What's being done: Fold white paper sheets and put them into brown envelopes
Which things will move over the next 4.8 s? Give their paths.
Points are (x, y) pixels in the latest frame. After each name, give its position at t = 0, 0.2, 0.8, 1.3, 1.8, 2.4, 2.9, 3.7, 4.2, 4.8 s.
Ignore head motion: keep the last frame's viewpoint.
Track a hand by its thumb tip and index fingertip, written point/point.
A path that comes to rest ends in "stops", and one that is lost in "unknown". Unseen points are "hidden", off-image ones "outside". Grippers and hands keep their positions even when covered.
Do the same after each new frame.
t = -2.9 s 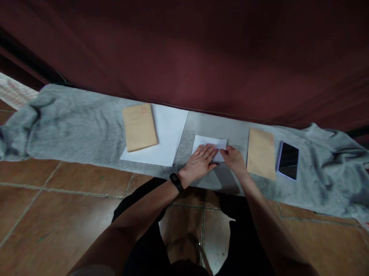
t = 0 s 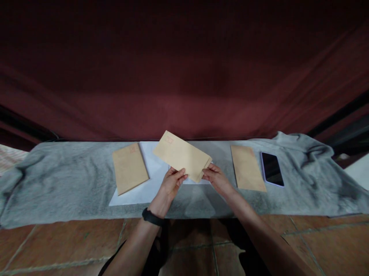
brown envelope with red stamp box: (182, 156) (188, 156) (192, 159) (195, 176) (198, 175) (195, 174) (193, 176) (192, 175) (197, 184) (195, 177)
left hand: (188, 170)/(181, 169) (193, 172)/(188, 168) (202, 179)/(201, 183) (196, 192)/(195, 164) (184, 172)/(179, 161) (190, 179)/(182, 153) (196, 195)/(195, 162) (196, 190)/(196, 162) (198, 197)/(207, 173) (193, 188)/(202, 164)
right hand: (202, 170)/(199, 166) (202, 168)/(200, 167) (203, 173)/(201, 168) (209, 184)/(205, 179) (214, 179)/(214, 179) (211, 178)/(210, 178) (207, 183)/(206, 182) (219, 169)/(216, 169) unknown

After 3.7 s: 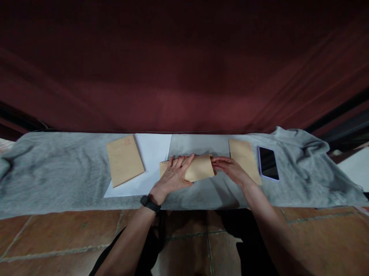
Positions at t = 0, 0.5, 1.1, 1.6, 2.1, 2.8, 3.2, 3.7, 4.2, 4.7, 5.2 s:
folded white paper sheet: (194, 172) (194, 172) (194, 172) (197, 166) (200, 165) (212, 153) (213, 154) (212, 156) (214, 157) hidden hidden
brown envelope with red stamp box: (189, 169) (194, 177) (192, 170) (170, 165) (170, 164) (169, 161) (169, 160) (173, 160) (184, 163) stops
left hand: (192, 183)/(193, 155) (195, 190)/(204, 167) (190, 182)/(200, 158) (171, 178)/(173, 151) (171, 177)/(172, 150) (172, 173)/(172, 146) (172, 172)/(172, 146) (175, 172)/(176, 147) (186, 175)/(188, 150) stops

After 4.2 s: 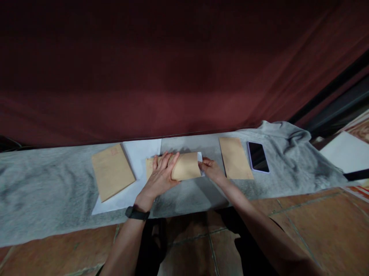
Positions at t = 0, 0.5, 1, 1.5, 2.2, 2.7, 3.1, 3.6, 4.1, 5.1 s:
brown envelope with red stamp box: (175, 167) (177, 167) (178, 167) (177, 167) (182, 162) (182, 162) (186, 152) (183, 160) (184, 166) (186, 167)
left hand: (178, 179)/(178, 154) (181, 180)/(180, 155) (180, 180)/(180, 155) (180, 179)/(180, 155) (182, 172)/(174, 150) (180, 171)/(175, 151) (185, 169)/(180, 156) (186, 172)/(180, 164) (183, 178)/(176, 166) (194, 163)/(193, 153)
right hand: (197, 163)/(197, 169) (196, 167)/(194, 172) (197, 168)/(195, 171) (199, 167)/(200, 165) (200, 166)/(198, 168) (201, 166)/(198, 167) (201, 163)/(198, 163) (197, 175)/(195, 172) (191, 178)/(187, 166) (197, 175)/(193, 178)

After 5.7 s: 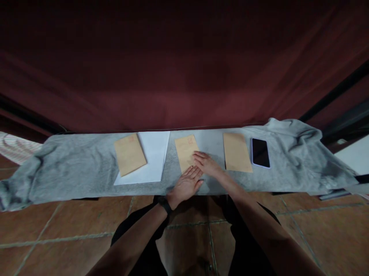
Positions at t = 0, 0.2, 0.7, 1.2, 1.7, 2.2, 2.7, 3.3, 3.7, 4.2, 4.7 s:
left hand: (201, 181)/(202, 172) (197, 178)/(201, 173) (191, 178)/(197, 175) (196, 183)/(201, 174) (198, 185)/(202, 176) (196, 180)/(199, 179) (189, 165)/(190, 157) (188, 170)/(191, 160) (186, 169)/(185, 158) (196, 165)/(197, 156) (192, 154)/(189, 145)
right hand: (195, 161)/(191, 157) (193, 160)/(190, 154) (199, 150)/(196, 148) (189, 159)/(187, 151) (190, 159)/(189, 149) (192, 166)/(188, 159) (194, 180)/(189, 166) (196, 173)/(190, 167) (188, 186)/(192, 169) (191, 185)/(196, 168) (191, 184)/(196, 167)

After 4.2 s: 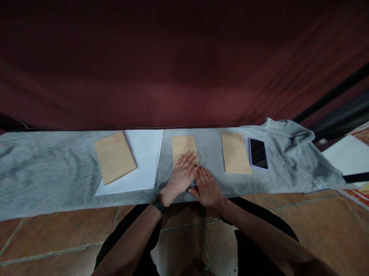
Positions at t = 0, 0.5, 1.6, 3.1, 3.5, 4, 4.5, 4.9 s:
brown envelope with red stamp box: (185, 157) (185, 157) (185, 158) (192, 146) (193, 156) (190, 160) (188, 161) (188, 157)
left hand: (194, 169)/(195, 158) (189, 155)/(185, 145) (198, 153)/(193, 143) (181, 157)/(185, 155) (188, 164)/(182, 153) (183, 155)/(182, 147) (188, 154)/(183, 144) (196, 173)/(197, 161)
right hand: (189, 190)/(194, 171) (189, 190)/(194, 171) (190, 191)/(190, 174) (196, 166)/(194, 165) (195, 168)/(185, 179) (196, 172)/(189, 182) (194, 177)/(185, 188) (201, 172)/(196, 180)

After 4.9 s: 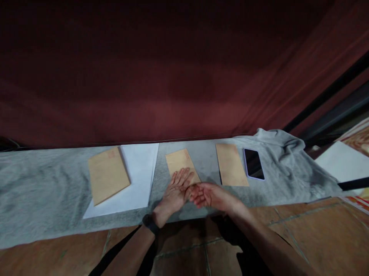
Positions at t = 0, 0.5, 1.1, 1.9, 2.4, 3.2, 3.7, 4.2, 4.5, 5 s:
brown envelope with red stamp box: (183, 170) (182, 173) (182, 172) (180, 165) (204, 156) (233, 164) stops
left hand: (192, 188)/(193, 175) (202, 220)/(201, 198) (190, 210)/(194, 196) (180, 190)/(181, 192) (188, 185)/(190, 179) (182, 188)/(185, 188) (182, 191)/(184, 194) (186, 191)/(187, 195) (183, 190)/(184, 193) (151, 184)/(146, 181)
right hand: (197, 186)/(192, 196) (189, 188)/(185, 178) (197, 181)/(197, 171) (205, 172)/(201, 182) (210, 173)/(213, 178) (236, 177)/(240, 183) (233, 185)/(228, 187) (220, 173)/(217, 165) (221, 174)/(219, 165) (210, 175)/(207, 168)

